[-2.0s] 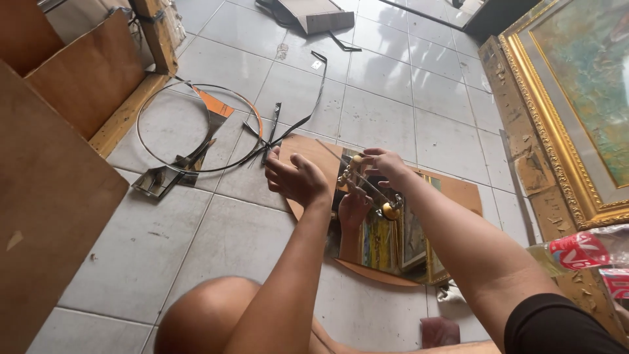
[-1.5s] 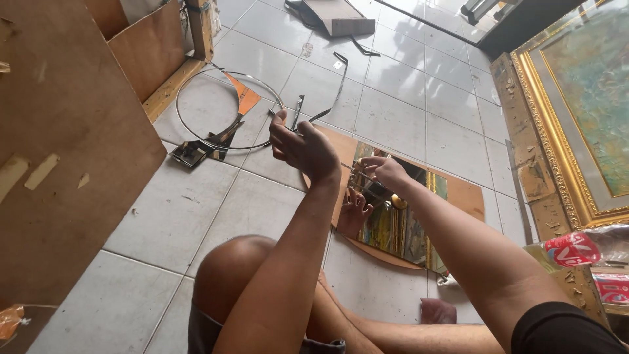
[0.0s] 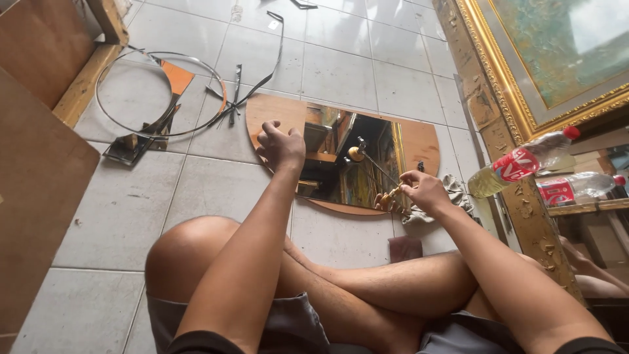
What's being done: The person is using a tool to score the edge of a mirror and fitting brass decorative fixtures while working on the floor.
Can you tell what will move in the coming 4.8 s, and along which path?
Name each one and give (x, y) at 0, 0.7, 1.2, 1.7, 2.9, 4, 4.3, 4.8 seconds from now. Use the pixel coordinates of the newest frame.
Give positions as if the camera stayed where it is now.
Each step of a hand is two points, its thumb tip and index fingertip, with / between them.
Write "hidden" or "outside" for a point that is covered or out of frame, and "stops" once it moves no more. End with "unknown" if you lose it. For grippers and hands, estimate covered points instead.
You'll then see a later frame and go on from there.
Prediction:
circle glass cutter with brass-colored knobs: (381, 172) (346, 172) (367, 179) (344, 162) (375, 145) (335, 134) (353, 124) (363, 130)
left hand: (292, 134)/(278, 127) (305, 179)/(300, 176) (307, 180)/(299, 178) (311, 154)/(301, 154) (306, 147)/(299, 149) (302, 147)/(296, 149) (304, 147)/(298, 148) (303, 143)/(298, 142)
right hand: (400, 187)/(399, 178) (336, 185)/(335, 179) (372, 197)/(370, 192) (321, 176)/(325, 164) (397, 152)/(400, 130) (330, 162)/(329, 153) (347, 160)/(348, 148) (382, 126)/(382, 108)

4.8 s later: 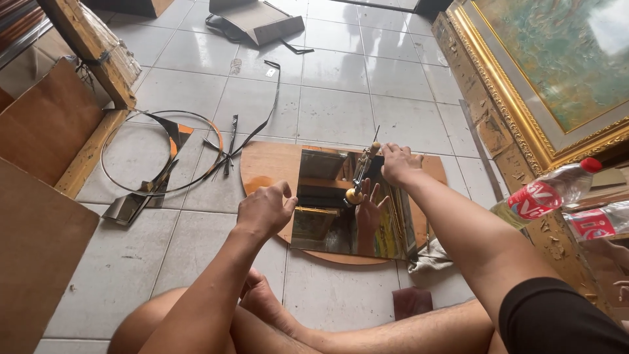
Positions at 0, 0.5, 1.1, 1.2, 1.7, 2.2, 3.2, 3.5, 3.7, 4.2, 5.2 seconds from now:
circle glass cutter with brass-colored knobs: (365, 171) (370, 180) (339, 219) (327, 207) (352, 172) (358, 174) (364, 226) (334, 221) (323, 186) (373, 184) (371, 223)
right hand: (384, 167)/(382, 147) (387, 175)/(382, 158) (330, 241)/(330, 223) (323, 236)/(323, 219) (347, 200)/(350, 195) (373, 159)/(363, 140) (381, 258)/(374, 241) (320, 250)/(311, 225) (298, 213)/(301, 184) (351, 200)/(351, 176) (390, 250)/(384, 227)

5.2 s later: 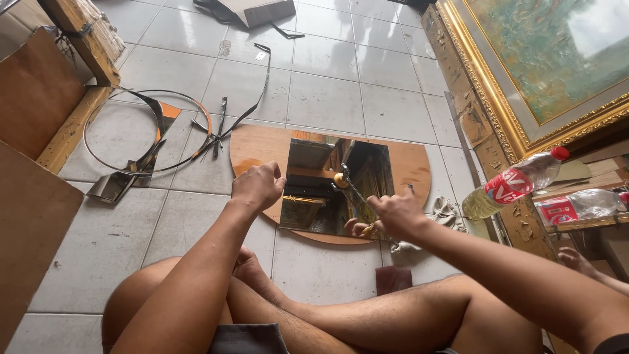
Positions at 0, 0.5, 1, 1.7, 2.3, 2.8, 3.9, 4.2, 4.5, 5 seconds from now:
circle glass cutter with brass-colored knobs: (361, 200) (316, 198) (302, 163) (349, 160) (370, 178) (367, 199) (312, 185) (303, 165) (309, 155) (320, 157)
left hand: (283, 180)/(279, 179) (285, 178)/(280, 178) (290, 170)/(285, 171) (293, 170)/(290, 169) (292, 175)/(287, 172) (292, 178)/(288, 176) (278, 149)/(275, 151) (265, 142)/(263, 145) (264, 142)/(261, 147) (267, 150)/(262, 154)
right hand: (378, 225)/(373, 204) (308, 205)/(302, 192) (289, 156)/(296, 150) (357, 129)/(365, 132) (391, 166)/(410, 170) (385, 202)/(400, 210) (294, 173)/(302, 178) (295, 156)/(305, 154) (307, 146)/(307, 147) (317, 153)/(321, 150)

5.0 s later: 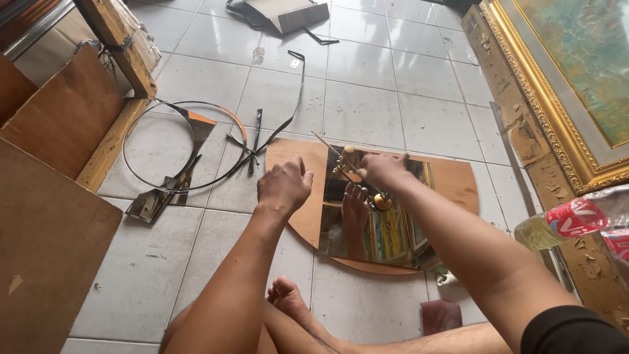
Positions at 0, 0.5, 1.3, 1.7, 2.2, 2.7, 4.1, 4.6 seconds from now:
circle glass cutter with brass-colored knobs: (360, 177) (350, 176) (393, 181) (408, 207) (381, 227) (393, 184) (399, 192) (403, 207)
left hand: (309, 174)/(303, 177) (308, 178)/(302, 180) (310, 176)/(303, 178) (314, 184)/(308, 184) (321, 196)/(315, 196) stops
right hand: (358, 173)/(361, 170) (353, 188)/(354, 180) (386, 152)/(390, 137) (419, 193)/(420, 196) (383, 237)/(382, 226) (376, 210)/(373, 206) (392, 209)/(394, 199) (422, 229)/(430, 220)

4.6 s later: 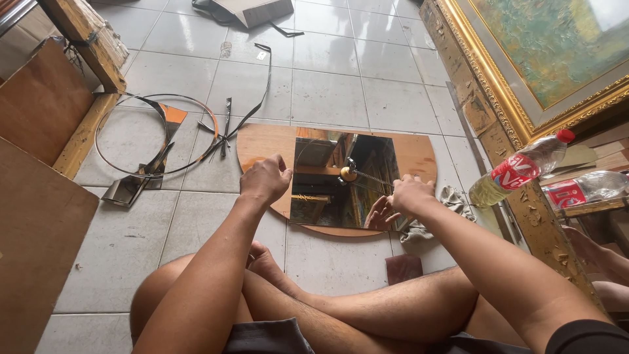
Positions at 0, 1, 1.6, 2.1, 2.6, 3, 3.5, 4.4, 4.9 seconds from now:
circle glass cutter with brass-colored knobs: (371, 178) (373, 174) (335, 187) (369, 159) (365, 195) (367, 190) (357, 196) stops
left hand: (289, 171)/(285, 171) (290, 171)/(285, 172) (289, 171)/(284, 172) (289, 171)/(285, 171) (289, 175)/(285, 175) (292, 178)/(287, 178) (293, 181)/(288, 180) (306, 200)/(308, 187) (306, 201)/(308, 189)
right hand: (389, 196)/(397, 187) (361, 174)/(364, 167) (330, 196)/(332, 196) (340, 174)/(339, 174) (351, 179)/(350, 177) (372, 206)/(376, 202) (364, 182)/(362, 181) (344, 154)/(341, 162) (351, 157)/(342, 156)

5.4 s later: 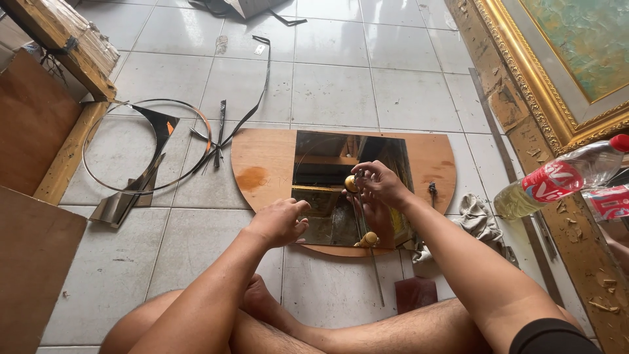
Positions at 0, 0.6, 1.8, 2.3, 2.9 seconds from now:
circle glass cutter with brass-colored knobs: (361, 211) (361, 211) (260, 181) (211, 201) (214, 193)
left hand: (306, 223)/(308, 211) (308, 226)/(311, 215) (266, 182)/(266, 180) (211, 215)/(208, 212) (230, 203)/(202, 196)
right hand: (355, 180)/(352, 170) (348, 195)/(356, 181) (252, 145)/(264, 157) (217, 183)/(219, 190) (415, 211)/(407, 210)

